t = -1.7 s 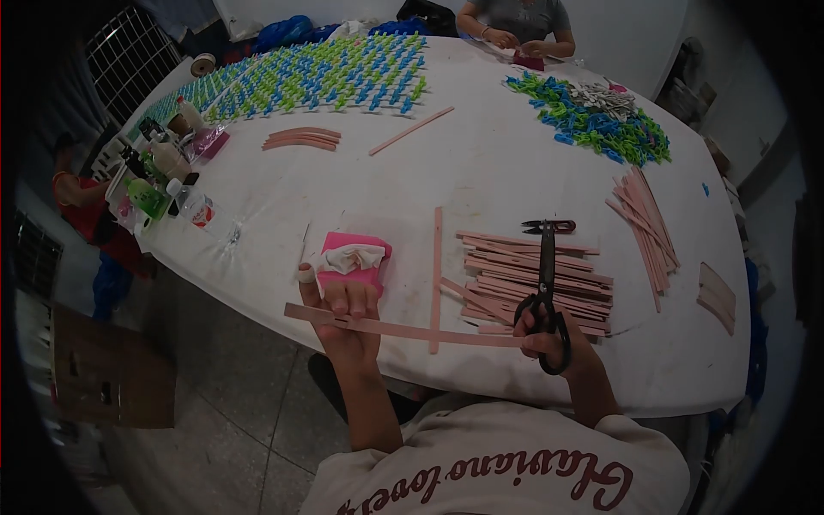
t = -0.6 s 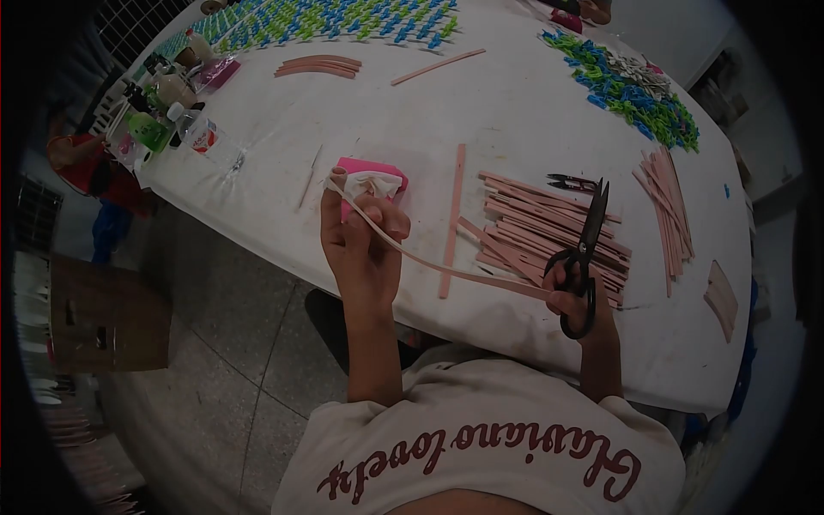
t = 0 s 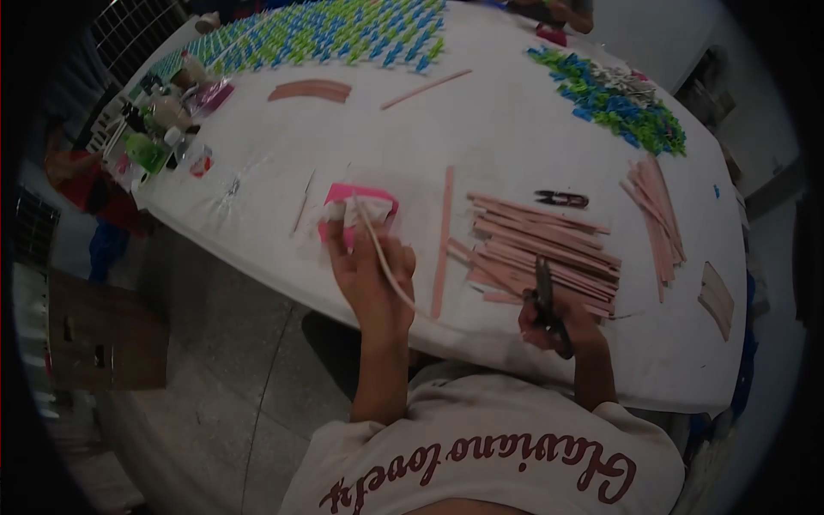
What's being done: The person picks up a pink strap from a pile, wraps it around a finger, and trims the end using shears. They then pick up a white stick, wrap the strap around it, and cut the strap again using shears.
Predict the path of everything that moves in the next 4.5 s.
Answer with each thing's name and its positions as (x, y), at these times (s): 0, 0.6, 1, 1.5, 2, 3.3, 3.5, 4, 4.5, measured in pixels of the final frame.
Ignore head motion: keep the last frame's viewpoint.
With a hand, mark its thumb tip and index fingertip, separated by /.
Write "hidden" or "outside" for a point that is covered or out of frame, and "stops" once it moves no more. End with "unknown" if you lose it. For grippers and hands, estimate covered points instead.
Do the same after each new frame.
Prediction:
large black shears: (545, 299) (601, 252) (659, 248) (669, 257) (639, 242) (627, 244) (607, 240) (547, 237) (557, 234)
pink strap: (402, 294) (496, 327) (526, 310) (521, 175) (447, 101) (438, 112) stops
pink strap: (444, 241) (444, 241) (444, 241) (444, 241) (444, 241) (526, 292) (495, 298) (435, 306) (440, 296)
left hand: (356, 231)/(343, 202) (521, 284)/(502, 243) (526, 311)/(524, 261) (494, 192)/(488, 169) (435, 110)/(420, 99) (543, 293)/(544, 276) (519, 299)/(515, 284) (489, 284)/(481, 264) (492, 275)/(473, 244)
right hand: (527, 341)/(537, 318) (548, 282)/(555, 262) (608, 249)/(618, 240) (651, 240)/(653, 248) (619, 235)/(627, 246) (587, 264)/(592, 258) (560, 271)/(570, 262) (495, 274)/(511, 260) (503, 265)/(516, 253)

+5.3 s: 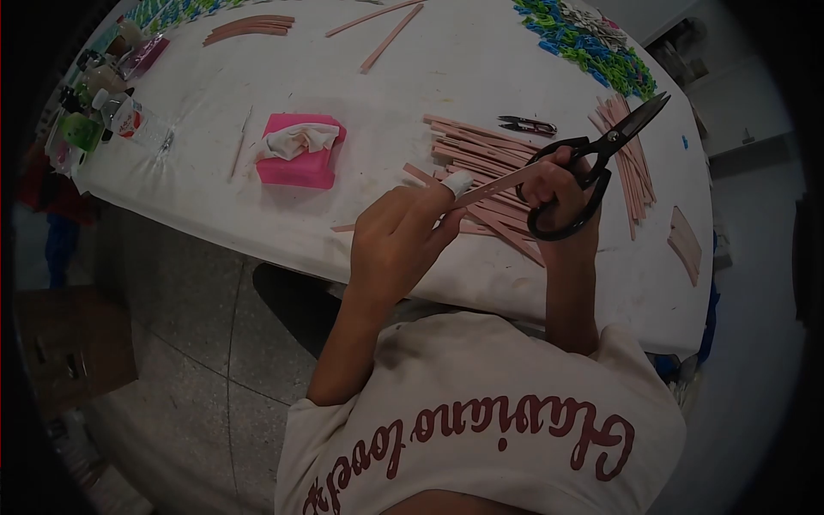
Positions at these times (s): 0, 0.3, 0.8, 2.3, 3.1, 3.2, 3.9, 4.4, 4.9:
large black shears: (603, 149) (642, 153) (667, 158) (656, 185) (610, 175) (598, 160) (598, 157) (552, 172) (584, 169)
pink strap: (453, 205) (483, 196) (530, 171) (585, 147) (558, 155) (547, 144) (540, 152) (415, 78) (422, 52)
left hand: (450, 209)/(450, 182) (452, 208)/(457, 188) (430, 207)/(427, 191) (433, 200)/(440, 189) (465, 233)/(467, 203) (478, 225)/(479, 198) (450, 213)/(440, 212) (354, 154)/(342, 169) (402, 64)/(387, 66)
right hand: (547, 162)/(558, 163) (600, 155)/(608, 155) (642, 153)/(643, 153) (672, 210)/(641, 169) (420, 172)/(427, 156) (496, 170)/(512, 160) (524, 164)/(536, 165) (516, 177)/(535, 186) (566, 166)/(579, 177)

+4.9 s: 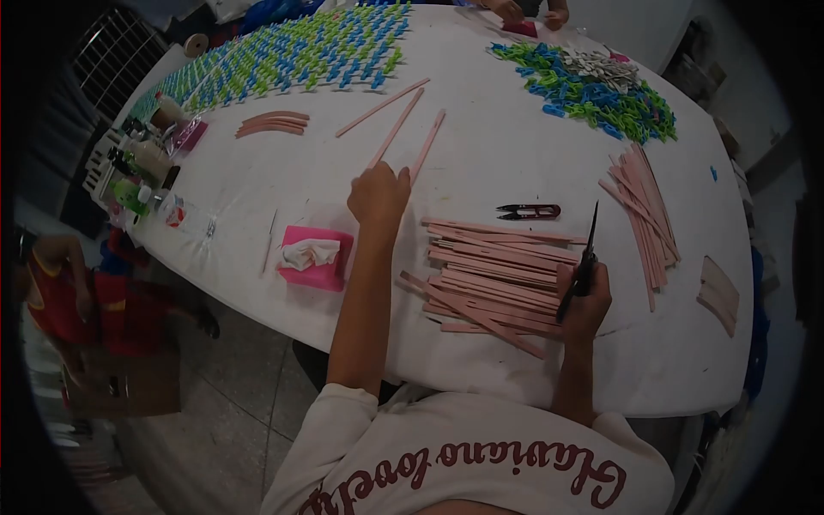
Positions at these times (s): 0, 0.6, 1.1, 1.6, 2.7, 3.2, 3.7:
large black shears: (583, 264) (667, 306) (686, 343) (677, 331) (672, 327) (663, 324) (606, 320)
pink strap: (397, 127) (422, 118) (626, 192) hidden hidden hidden hidden
pink strap: (422, 154) (432, 161) (432, 161) (440, 169) hidden hidden hidden
pink strap: (382, 106) (382, 106) (382, 106) (382, 106) (386, 102) (588, 191) (436, 323)
left hand: (403, 172)/(391, 174) (446, 137)/(436, 124) (617, 193)/(612, 178) (441, 173)/(432, 153) (368, 123)/(355, 109) (490, 173)/(478, 136) (434, 314)/(423, 268)
right hand: (564, 264)/(579, 273) (641, 289)/(646, 298) (677, 322)/(673, 332) (664, 312)/(664, 325) (661, 312)/(662, 323) (628, 295)/(634, 302) (508, 335)/(525, 313)

